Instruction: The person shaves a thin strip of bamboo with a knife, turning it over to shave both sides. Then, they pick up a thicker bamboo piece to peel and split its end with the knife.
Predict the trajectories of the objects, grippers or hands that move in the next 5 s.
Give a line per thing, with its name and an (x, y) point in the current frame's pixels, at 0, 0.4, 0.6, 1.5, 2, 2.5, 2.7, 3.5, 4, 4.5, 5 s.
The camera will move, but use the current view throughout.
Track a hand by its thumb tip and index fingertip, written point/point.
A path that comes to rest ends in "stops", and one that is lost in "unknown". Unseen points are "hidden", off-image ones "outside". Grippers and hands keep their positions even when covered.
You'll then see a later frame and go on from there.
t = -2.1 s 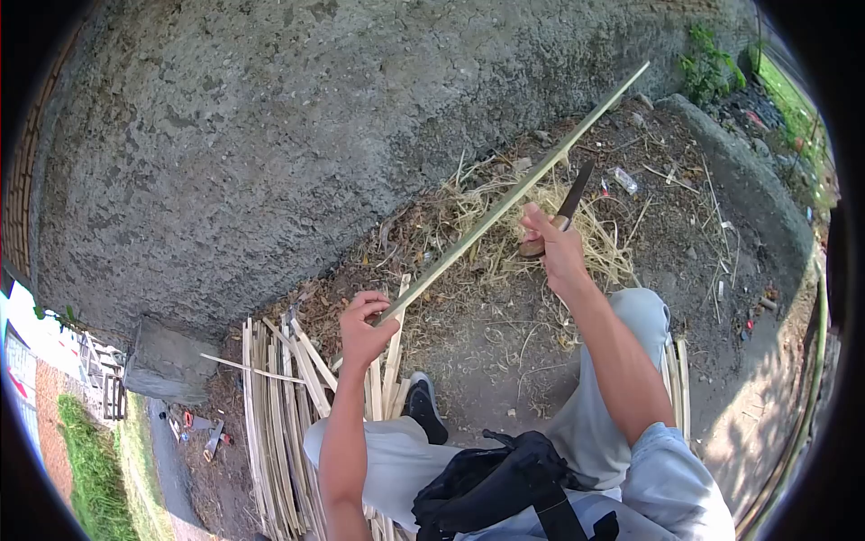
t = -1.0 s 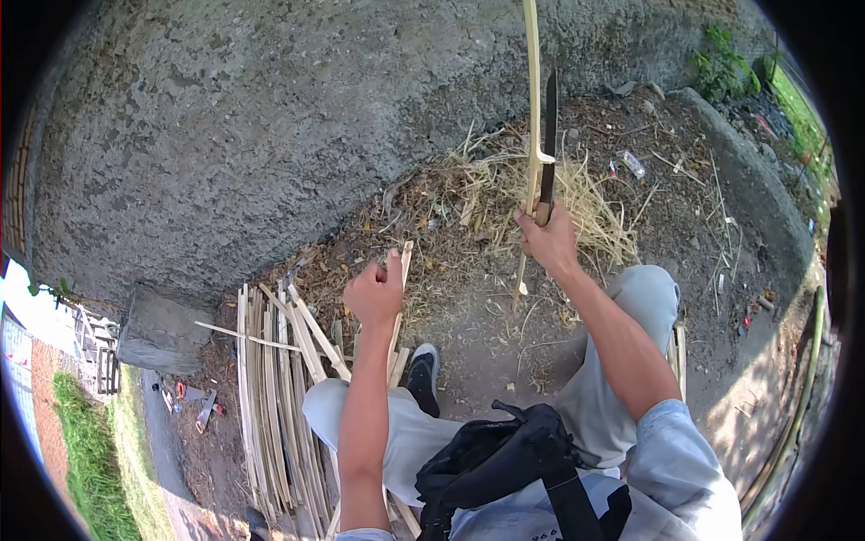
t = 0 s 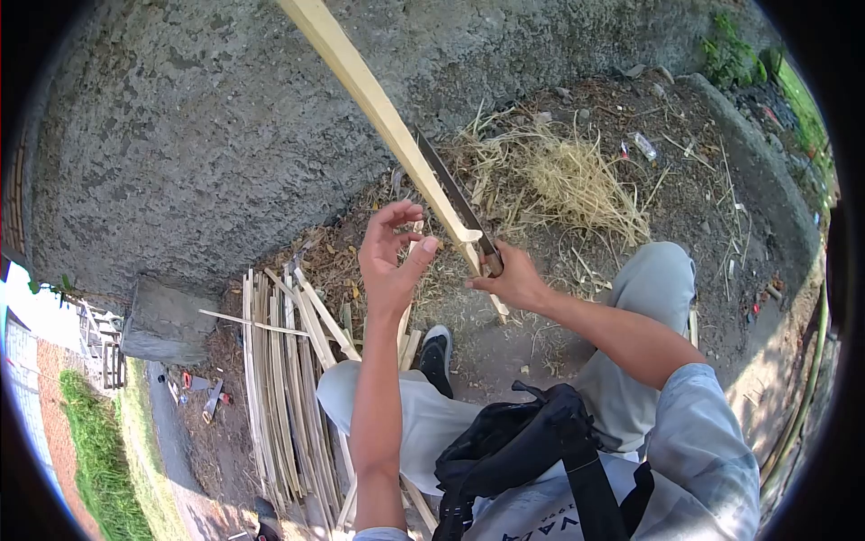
long bamboo strip: (432, 189) (358, 250) (343, 272) (325, 294) (328, 300) (331, 288) (329, 287) (322, 286) (327, 283) (330, 285) (337, 286)
knife with wooden handle: (459, 203) (475, 206) (514, 258) (480, 322) (454, 315) (474, 327) (466, 323) (485, 324) (444, 317) (442, 312) (469, 318)
left hand: (434, 238)/(409, 203) (385, 222)/(376, 238) (328, 240)/(328, 261) (309, 264)/(323, 290) (312, 272)/(327, 297) (321, 260)/(334, 285) (317, 259)/(328, 283) (319, 258)/(331, 283) (317, 254)/(327, 277) (315, 256)/(328, 280) (318, 257)/(330, 285)
right hand: (470, 287)/(489, 263) (476, 282)/(499, 265) (510, 281)/(528, 273) (500, 342)/(511, 348) (486, 342)/(498, 349) (489, 346)/(501, 349) (479, 340)/(491, 342) (497, 348)/(504, 341) (475, 340)/(478, 343) (474, 338)/(480, 344) (485, 336)/(492, 348)

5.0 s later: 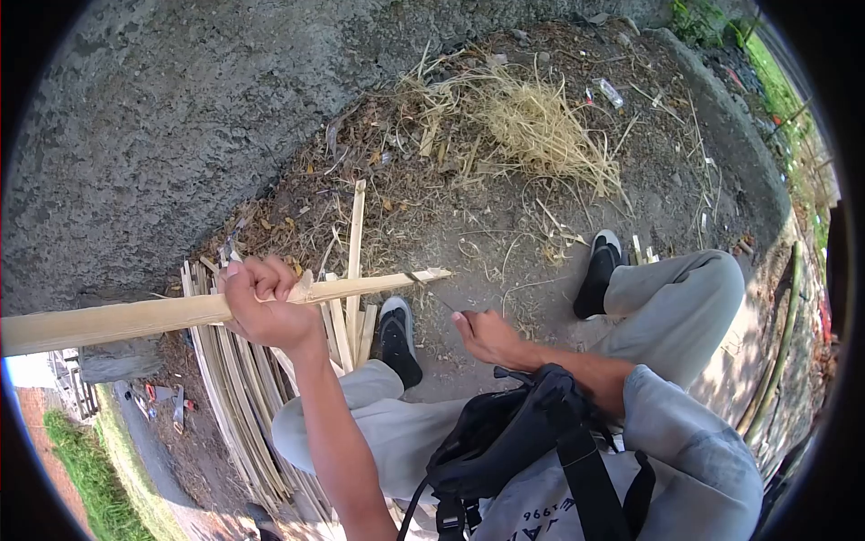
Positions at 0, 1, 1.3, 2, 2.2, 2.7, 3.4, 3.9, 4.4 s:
knife with wooden handle: (437, 296) (451, 295) (450, 294) (452, 295) (455, 298) (439, 301) (455, 295) (419, 301) (446, 299)
right hand: (459, 317)/(466, 328) (470, 314)/(481, 323) (466, 304)/(462, 329) (472, 317)/(488, 337) (471, 313)/(473, 339) (461, 329)/(470, 332) (472, 314)/(484, 343) (462, 328)/(467, 332) (459, 321)/(471, 334)

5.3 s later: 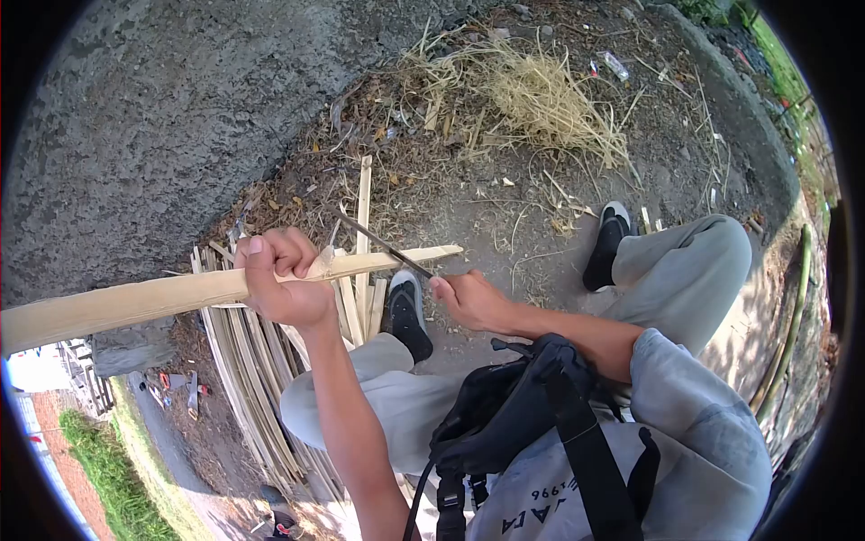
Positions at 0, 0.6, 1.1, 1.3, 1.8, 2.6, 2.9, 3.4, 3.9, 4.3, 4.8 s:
knife with wooden handle: (399, 256) (424, 273) (385, 276) (442, 269) (441, 265) (474, 267) (442, 270) (474, 267) (466, 265) (452, 272) (465, 266)
left hand: (251, 243)/(270, 278) (246, 264)/(264, 288) (239, 259)/(260, 287) (239, 255)/(261, 283) (247, 247)/(266, 276) (243, 245)/(266, 276) (244, 239)/(265, 273) (238, 244)/(261, 276) (233, 243)/(256, 273) stops
right hand: (437, 284)/(446, 297) (446, 289)/(461, 307) (441, 295)/(455, 311) (457, 286)/(471, 300) (462, 282)/(475, 297) (478, 287)/(487, 303) (466, 291)/(475, 305) (473, 286)/(481, 301) (475, 283)/(486, 300) (474, 290)/(483, 305) (479, 290)/(488, 306)

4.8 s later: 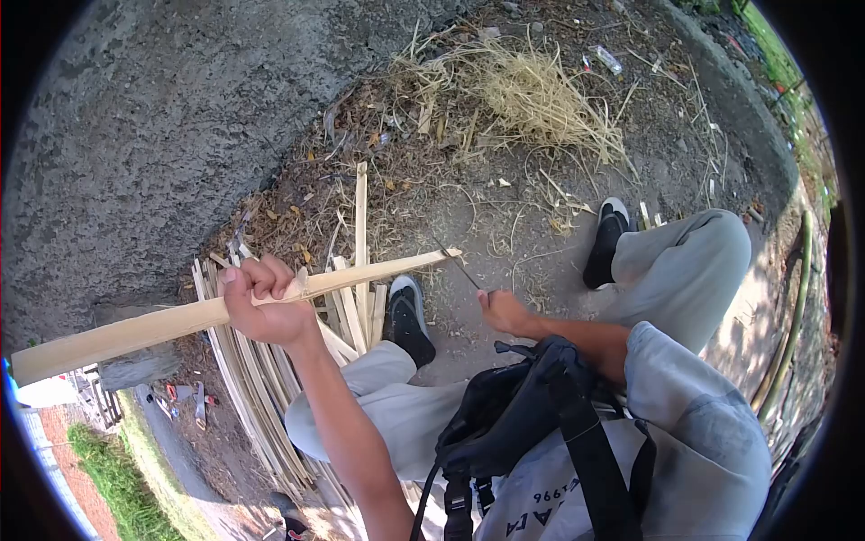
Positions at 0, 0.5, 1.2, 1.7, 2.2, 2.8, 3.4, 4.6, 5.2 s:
long bamboo strip: (259, 299) (251, 296) (241, 299) (194, 298) (211, 292) (177, 264) (302, 269) (467, 268) (585, 278)
knife with wooden handle: (464, 270) (413, 277) (449, 240) (503, 204) (412, 223) (347, 241) (445, 245) (471, 196) (498, 111)
left hand: (227, 270)/(252, 297) (232, 263)/(249, 290) (248, 260)/(265, 292) (84, 313)/(87, 259) unknown
right hand: (478, 294)/(488, 309) (442, 295)/(456, 304) (477, 279)/(505, 288) (533, 256)/(553, 277) (486, 276)/(507, 302) (421, 280)/(473, 319) (484, 259)/(524, 315) (535, 217)/(561, 303) (601, 139)/(561, 277)

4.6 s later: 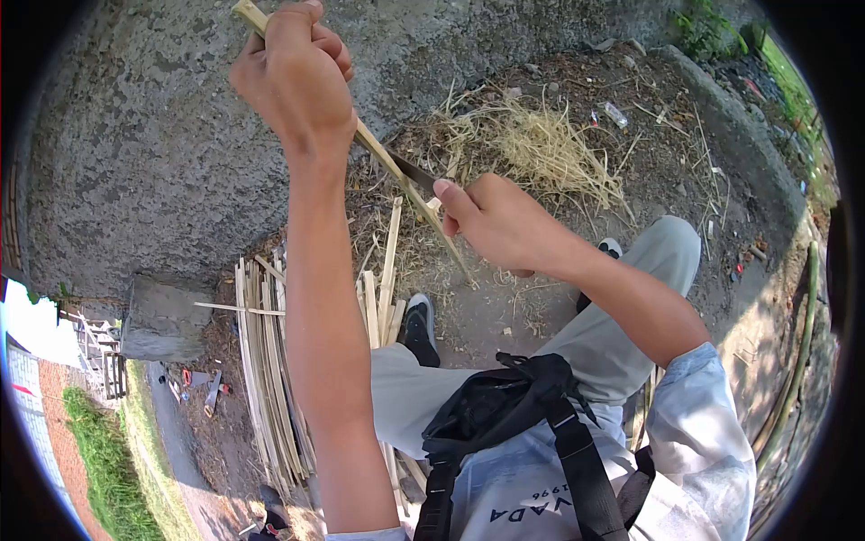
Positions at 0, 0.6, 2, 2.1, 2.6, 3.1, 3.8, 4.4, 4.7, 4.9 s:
long bamboo strip: (385, 158) (406, 161) (396, 178) (397, 181) (376, 197) (356, 196) (331, 210) (340, 215) (326, 205) (326, 205)
knife with wooden handle: (422, 177) (419, 142) (442, 219) (448, 222) (440, 236) (395, 195) (402, 227) (454, 273) (383, 228) (374, 225)
left hand: (310, 4)/(310, 54) outside/(342, 35) (324, 1)/(332, 46) (319, 1)/(324, 51) (280, 31)/(283, 84) (242, 47)/(255, 84) (220, 78)/(223, 121) (216, 83)/(217, 125) (202, 97)/(204, 137) (201, 97)/(203, 137)
right hand: (445, 184)/(476, 240) (448, 145)/(461, 212) (469, 225)/(482, 265) (475, 239)/(492, 275) (460, 251)/(478, 281) (439, 239)/(450, 275) (430, 236)/(431, 273) (472, 283)/(485, 301) (420, 250)/(429, 274) (411, 254)/(420, 276)

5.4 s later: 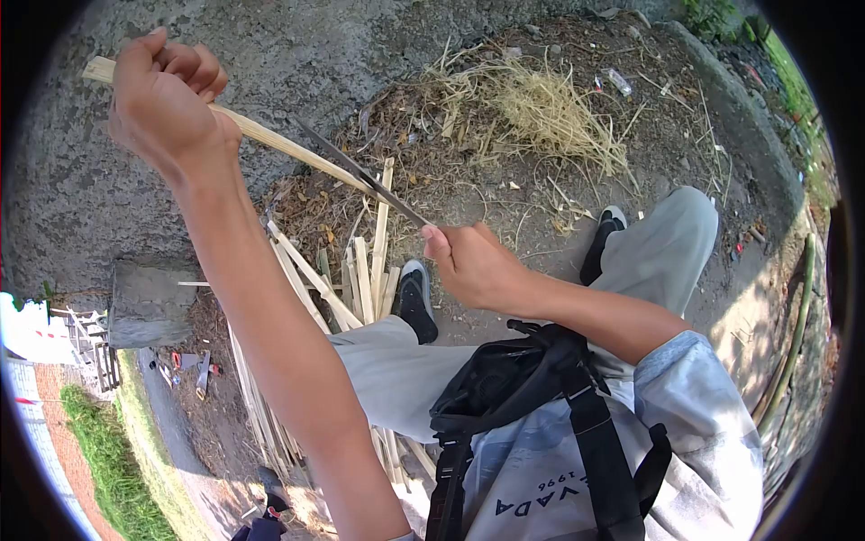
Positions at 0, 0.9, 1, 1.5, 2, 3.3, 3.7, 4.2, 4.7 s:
long bamboo strip: (318, 162) (332, 158) (338, 157) (346, 165) (342, 178) (348, 200) (328, 235) (332, 233) (336, 230)
knife with wooden handle: (381, 191) (448, 231) (443, 220) (423, 203) (415, 210) (458, 242) (468, 254) (468, 250) (427, 242)
left hand: (161, 33)/(156, 82) (170, 17)/(167, 66) (175, 15)/(170, 64) (168, 25)/(162, 71) (152, 51)/(147, 106) (117, 117)/(113, 164) (90, 214)/(93, 248) (90, 208)/(93, 251) (91, 196)/(94, 238)
right hand: (426, 230)/(441, 262) (469, 243)/(489, 270) (465, 231)/(483, 263) (452, 219)/(463, 253) (435, 222)/(458, 249) (467, 253)/(481, 274) (473, 266)/(485, 283) (474, 267)/(484, 285) (449, 258)/(456, 273)

